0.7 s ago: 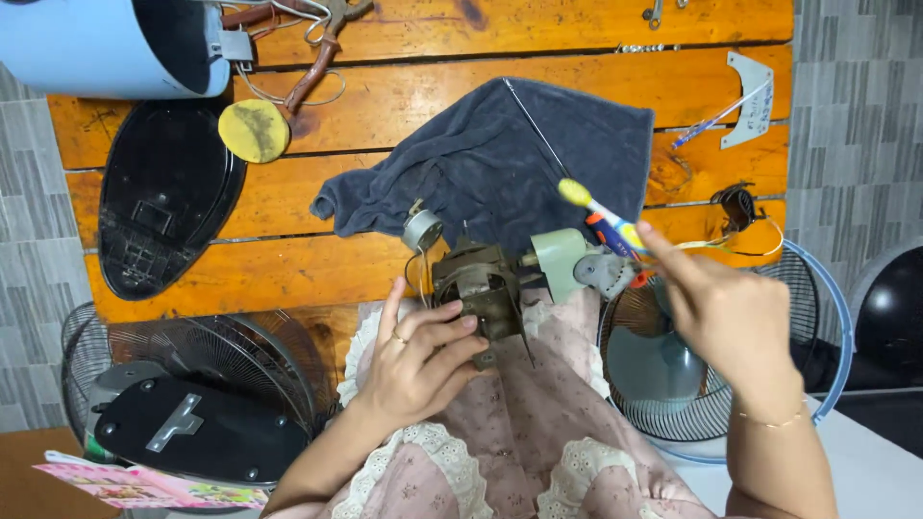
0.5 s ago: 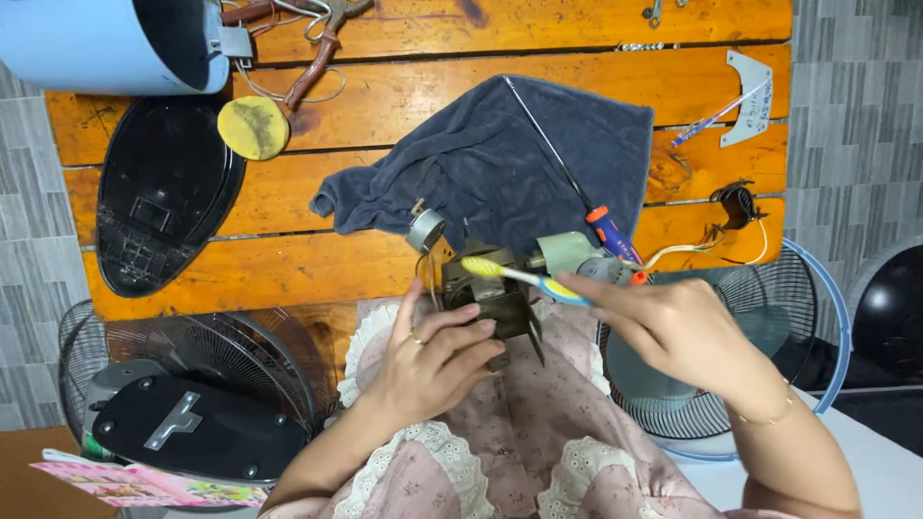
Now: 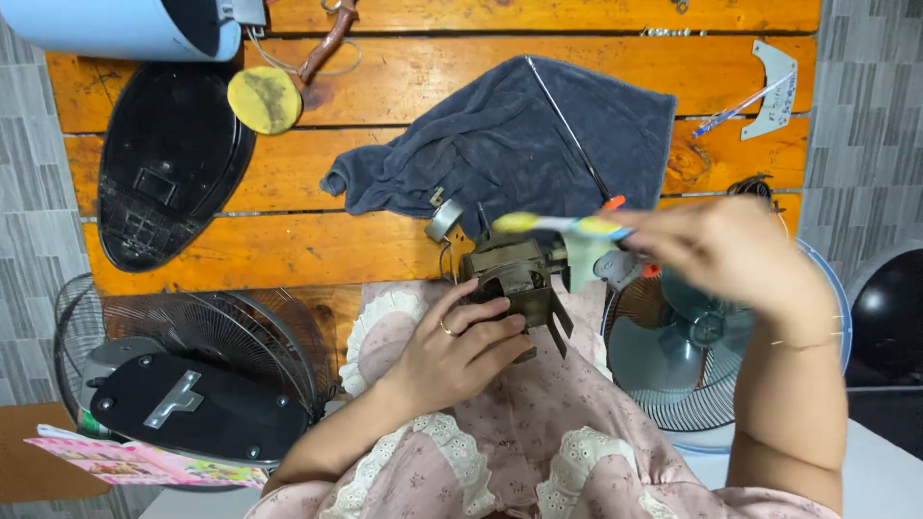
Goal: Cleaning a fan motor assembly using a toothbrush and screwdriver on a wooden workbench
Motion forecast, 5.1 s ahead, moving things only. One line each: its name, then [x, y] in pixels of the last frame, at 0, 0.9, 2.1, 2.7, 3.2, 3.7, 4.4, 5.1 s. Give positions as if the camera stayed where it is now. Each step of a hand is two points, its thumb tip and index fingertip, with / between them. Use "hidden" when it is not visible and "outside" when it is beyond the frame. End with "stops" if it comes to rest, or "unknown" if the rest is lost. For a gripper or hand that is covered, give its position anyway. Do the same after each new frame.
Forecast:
yellow, white and blue toothbrush: [571, 225] [528, 239] [563, 263] [524, 218] [565, 292] [560, 282] [555, 270] [562, 258]
metal fan motor assembly with pale green bracket: [519, 281] [522, 283] [449, 207] [489, 222] [481, 217] [521, 213] [523, 222] [514, 210]
left hand: [517, 344]/[529, 339] [521, 343]/[529, 336] [404, 253]/[370, 215] [466, 281]/[424, 237] [460, 266]/[418, 223] [503, 255]/[475, 202] [500, 248]/[481, 188] [504, 230]/[492, 170]
right hand: [641, 244]/[611, 231] [588, 236]/[549, 221] [597, 297]/[576, 266] [561, 271]/[539, 225] [593, 333]/[585, 287] [576, 316]/[574, 288] [588, 310]/[564, 266] [587, 303]/[574, 256]

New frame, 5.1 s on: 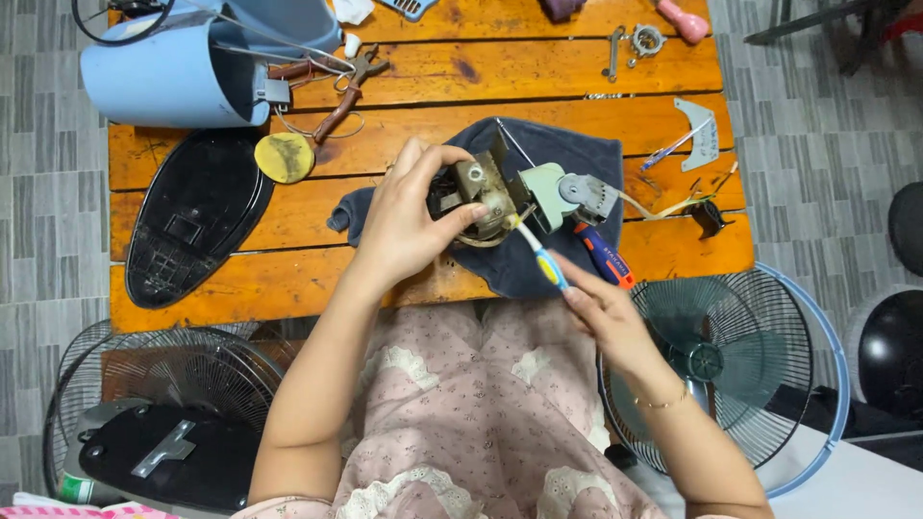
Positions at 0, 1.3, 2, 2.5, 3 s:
yellow, white and blue toothbrush: [541, 255] [535, 306] [499, 288] [494, 291] [530, 230]
metal fan motor assembly with pale green bracket: [490, 195] [480, 181] [488, 186] [485, 190] [458, 190]
left hand: [485, 213]/[470, 163] [464, 194]/[446, 151] [480, 206]/[454, 162] [471, 212]/[445, 173] [432, 210]/[405, 173]
right hand: [569, 293]/[552, 253] [563, 330]/[544, 306] [523, 321]/[514, 293] [513, 319]/[507, 290] [554, 268]/[545, 232]

